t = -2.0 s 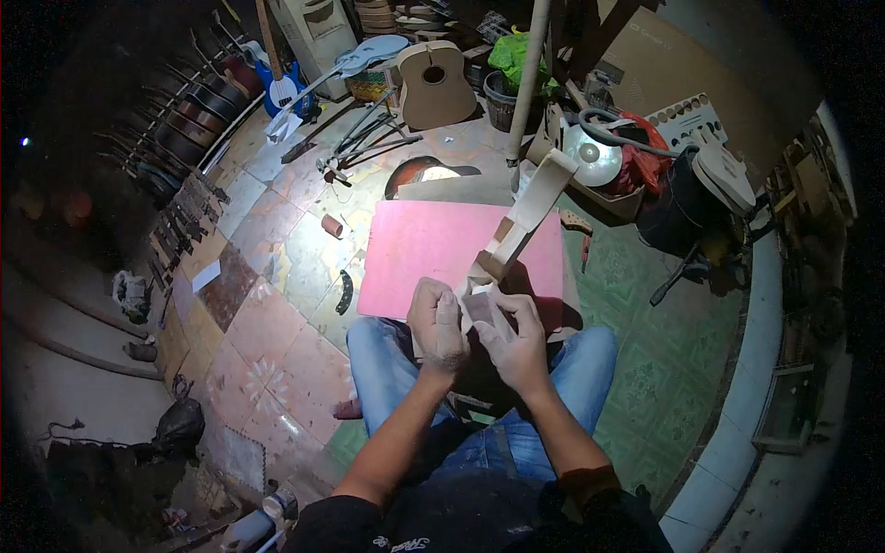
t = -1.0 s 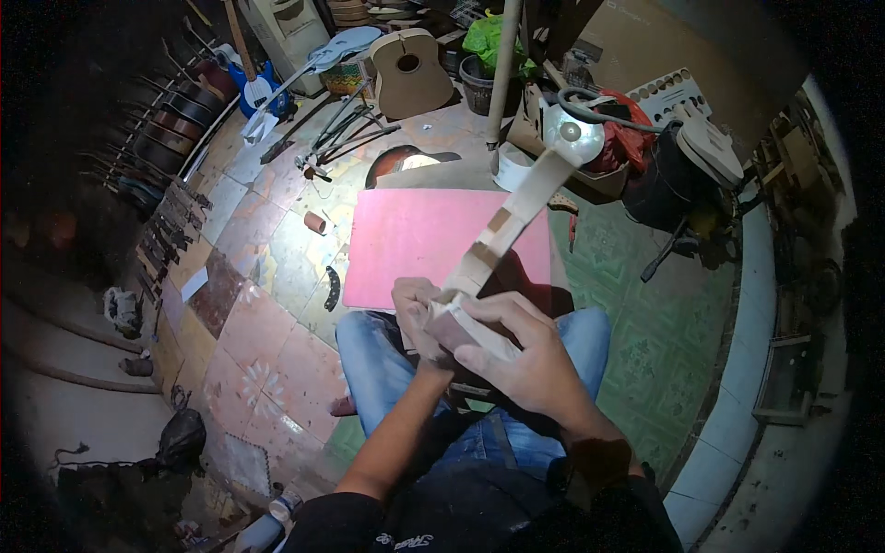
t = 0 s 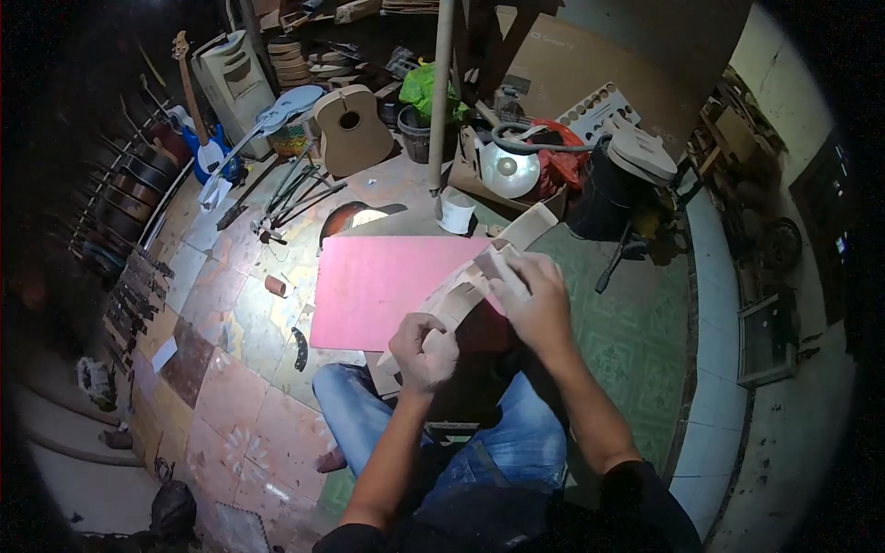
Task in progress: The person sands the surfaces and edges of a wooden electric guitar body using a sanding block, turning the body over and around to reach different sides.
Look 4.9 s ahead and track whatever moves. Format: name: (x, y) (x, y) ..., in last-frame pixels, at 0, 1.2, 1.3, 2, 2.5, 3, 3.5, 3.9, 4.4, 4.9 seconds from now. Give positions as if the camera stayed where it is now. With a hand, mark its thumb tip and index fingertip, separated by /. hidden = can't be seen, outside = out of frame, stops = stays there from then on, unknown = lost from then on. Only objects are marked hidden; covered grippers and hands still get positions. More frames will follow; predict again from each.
wooden electric guitar body: (463, 293) (459, 288) (459, 286) (429, 289) (430, 286) (434, 289) (437, 281) (438, 279) (436, 285) (444, 282)
pale sanding block: (503, 274) (500, 256) (499, 253) (465, 222) (466, 220) (470, 220) (470, 224) (476, 224) (475, 226) (487, 224)
small reddish sandpaper piece: (488, 265) (487, 252) (486, 249) (452, 217) (453, 215) (457, 216) (457, 219) (463, 218) (462, 222) (475, 218)
left hand: (442, 329)/(433, 328) (445, 318)/(437, 323) (446, 312)/(438, 317) (435, 255)/(438, 248) (433, 246)/(436, 248) (432, 245)/(436, 243) (432, 254)/(433, 270) (392, 252)/(376, 241) (445, 261)/(445, 259) (398, 243)/(384, 225)
right hand: (500, 289)/(512, 259) (497, 270)/(508, 244) (496, 267)/(508, 239) (457, 235)/(474, 211) (458, 233)/(475, 210) (461, 233)/(478, 210) (461, 237)/(478, 214) (465, 236)/(483, 211) (467, 237)/(484, 215) (478, 234)/(497, 214)

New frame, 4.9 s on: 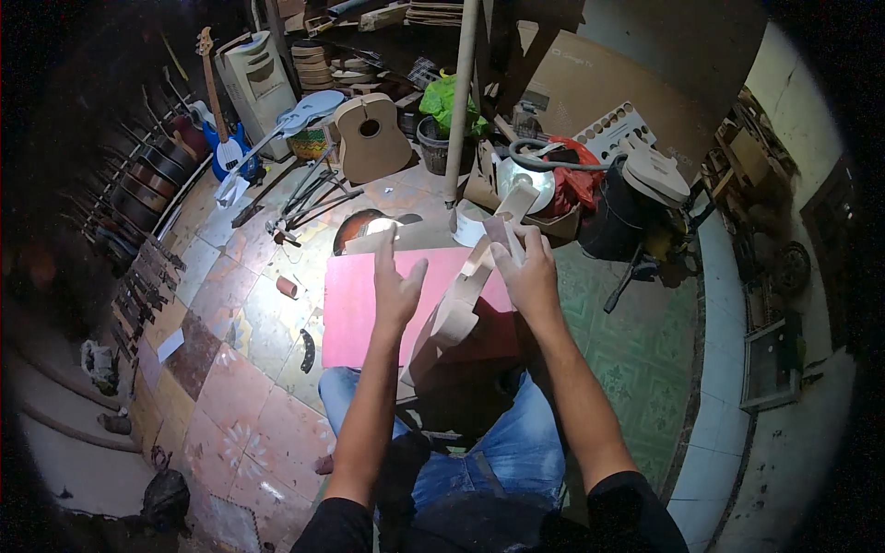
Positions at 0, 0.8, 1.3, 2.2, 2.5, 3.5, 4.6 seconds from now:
wooden electric guitar body: (460, 293) (458, 295) (454, 300) (456, 307) (454, 312) (456, 300) (450, 282)
pale sanding block: (506, 239) (494, 245) (488, 249) (490, 255) (484, 262) (495, 270) (488, 279)
small reddish sandpaper piece: (495, 232) (484, 240) (477, 244) (480, 250) (474, 258) (480, 266) hidden
left hand: (418, 252)/(406, 234) (456, 277)/(452, 286) (431, 275)/(428, 264) (449, 288)/(445, 288) (445, 292)/(442, 291) (458, 346)/(444, 365) (436, 344)/(426, 364)
right hand: (497, 249)/(516, 230) (483, 258)/(504, 234) (476, 263)/(498, 241) (481, 269)/(502, 247) (479, 280)/(495, 251) (487, 298)/(493, 265) (475, 305)/(492, 284)

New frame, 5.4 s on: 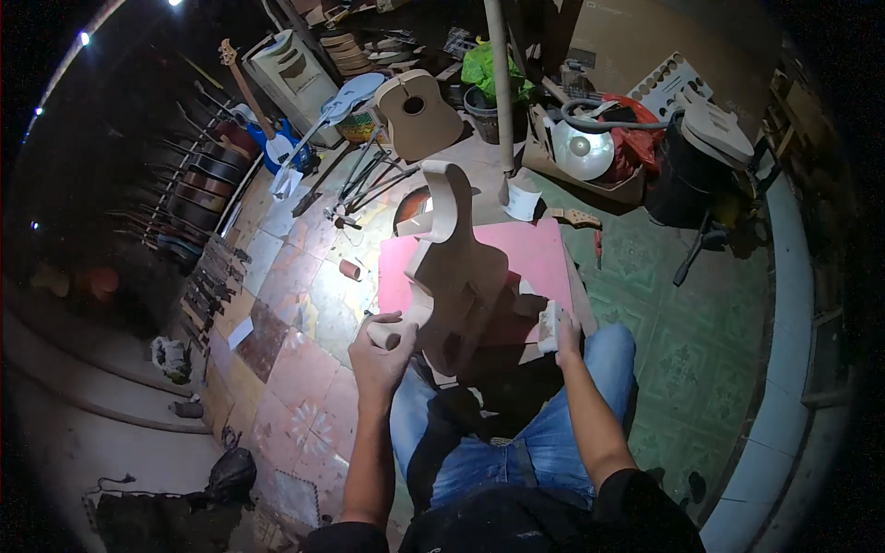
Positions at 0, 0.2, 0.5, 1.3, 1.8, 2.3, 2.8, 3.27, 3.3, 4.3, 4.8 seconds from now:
wooden electric guitar body: (454, 283) (458, 279) (464, 276) (481, 307) (484, 318) (506, 333) (505, 344) (501, 347) (498, 348) (497, 280) (489, 277)
pale sanding block: (549, 326) (551, 324) (552, 324) (557, 294) stops
small reddish sandpaper piece: hidden hidden hidden (569, 332) (563, 360) (519, 405) (498, 398) (485, 422) (478, 429) (472, 301) (456, 313)
left hand: (413, 325)/(395, 316) (412, 323)/(394, 316) (416, 326)/(390, 321) (467, 374)/(430, 359) (482, 385)/(441, 370) (493, 404)/(460, 387) (505, 415)/(471, 402) (506, 413)/(471, 388) (505, 413)/(469, 388) (440, 313)/(439, 320) (425, 321)/(429, 328)
right hand: (561, 311)/(556, 312) (553, 309)/(560, 311) (551, 307)/(561, 306) (539, 325)/(537, 317) (571, 347)/(565, 337) (506, 422)/(499, 386) (511, 410)/(488, 396) (516, 425)/(485, 409) (516, 432)/(483, 415) (493, 340)/(467, 309) (475, 341)/(450, 309)

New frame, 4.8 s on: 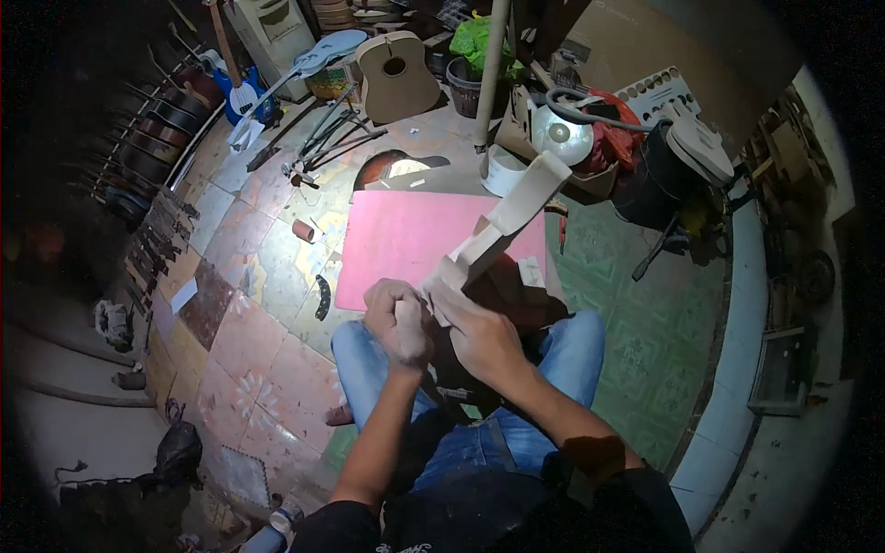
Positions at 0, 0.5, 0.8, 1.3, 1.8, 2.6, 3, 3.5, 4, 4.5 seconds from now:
wooden electric guitar body: (480, 252) (475, 250) (477, 251) (484, 257) (482, 259) (467, 255) (471, 245) (450, 249) (436, 239) (452, 238)
small reddish sandpaper piece: (437, 288) (434, 298) (437, 303) (425, 311) (421, 312) (412, 298) (432, 265) (507, 328) (508, 327) (500, 327)
left hand: (407, 295)/(408, 303) (395, 289)/(400, 297) (403, 292)/(406, 299) (402, 307)/(397, 301) (402, 309)/(397, 304) (376, 285)/(377, 278) (370, 267)/(377, 263) (397, 252)/(354, 249) (368, 219)/(348, 211) (403, 242)/(381, 223)
right hand: (456, 319)/(431, 283) (461, 325)/(434, 293) (463, 327)/(436, 296) (447, 339)/(427, 298) (446, 336)/(421, 301) (430, 332)/(418, 298) (431, 310)/(426, 285) (501, 339)/(497, 328) (507, 319)/(499, 320) (495, 323)/(492, 316)

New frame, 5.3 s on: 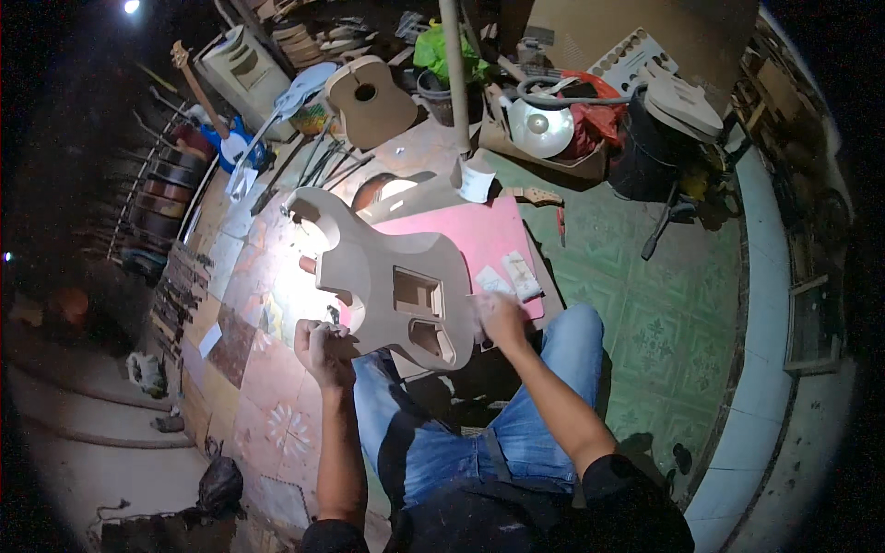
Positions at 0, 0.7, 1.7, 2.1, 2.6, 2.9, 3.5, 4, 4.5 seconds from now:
wooden electric guitar body: (394, 290) (418, 335) (421, 340) (410, 329) (410, 329) (410, 329) (410, 329) (410, 329) (416, 335)
pale sanding block: (521, 275) (521, 275) (521, 275) (521, 275) (529, 270) (470, 335) (445, 387) (438, 391) (404, 375)
small reddish sandpaper piece: (477, 315) hidden (485, 298) stops
reddish sandpaper sheet with pale backing: (494, 283) (505, 279) (522, 288) (461, 372) (431, 364) (431, 351) (437, 367) (424, 371) (398, 369)
left hand: (327, 320)/(324, 329) (365, 396)/(363, 394) (361, 359)/(346, 372) (391, 369)/(369, 357) (401, 365)/(400, 359) (407, 365)/(405, 352) (416, 372)/(403, 361) (408, 376)/(397, 369) (319, 364)/(332, 353)
right hand: (486, 302)/(487, 295) (507, 285)/(512, 273) (527, 273)/(523, 267) (455, 357)/(448, 347) (527, 279)/(537, 260) (492, 318)/(474, 316) (454, 364)/(439, 361) (441, 358)/(429, 362) (398, 372)/(406, 357)

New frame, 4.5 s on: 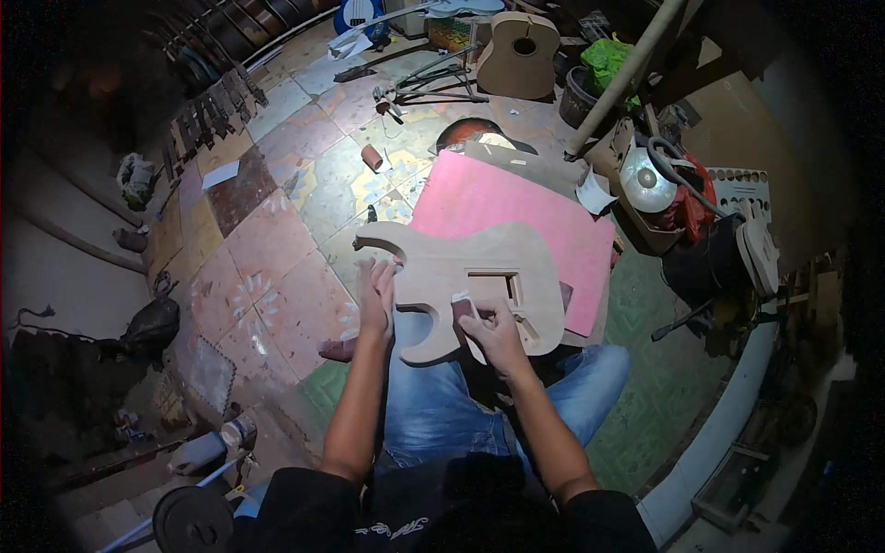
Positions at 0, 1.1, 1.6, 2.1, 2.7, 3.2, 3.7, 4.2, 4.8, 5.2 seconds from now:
wooden electric guitar body: (474, 288) (496, 302) (493, 302) (493, 301) (494, 300) (494, 299) (501, 300) (497, 295) stops
pale sanding block: (470, 325) (453, 291) (460, 324) (446, 327) (438, 330) (433, 329) (457, 294) (445, 281) (443, 286) (457, 316)
reddish sandpaper sheet with pale backing: (462, 315) (450, 299) (456, 334) hidden hidden hidden (455, 294) (444, 283) (441, 290) (453, 322)
left hand: (369, 265)/(379, 259) (438, 272)/(443, 268) (437, 270)/(441, 266) (439, 268)/(442, 266) (436, 269)/(438, 273) (424, 259)/(432, 278) (428, 257)/(438, 271) (424, 248)/(431, 265) (428, 249)/(438, 256) (442, 264)/(441, 256)
right hand: (463, 319)/(471, 307) (453, 319)/(455, 294) (458, 336)/(463, 311) (449, 337)/(455, 314) (447, 334)/(452, 311) (441, 336)/(445, 313) (452, 320)/(459, 296) (445, 312)/(451, 290) (444, 314)/(451, 289) (459, 325)/(464, 302)

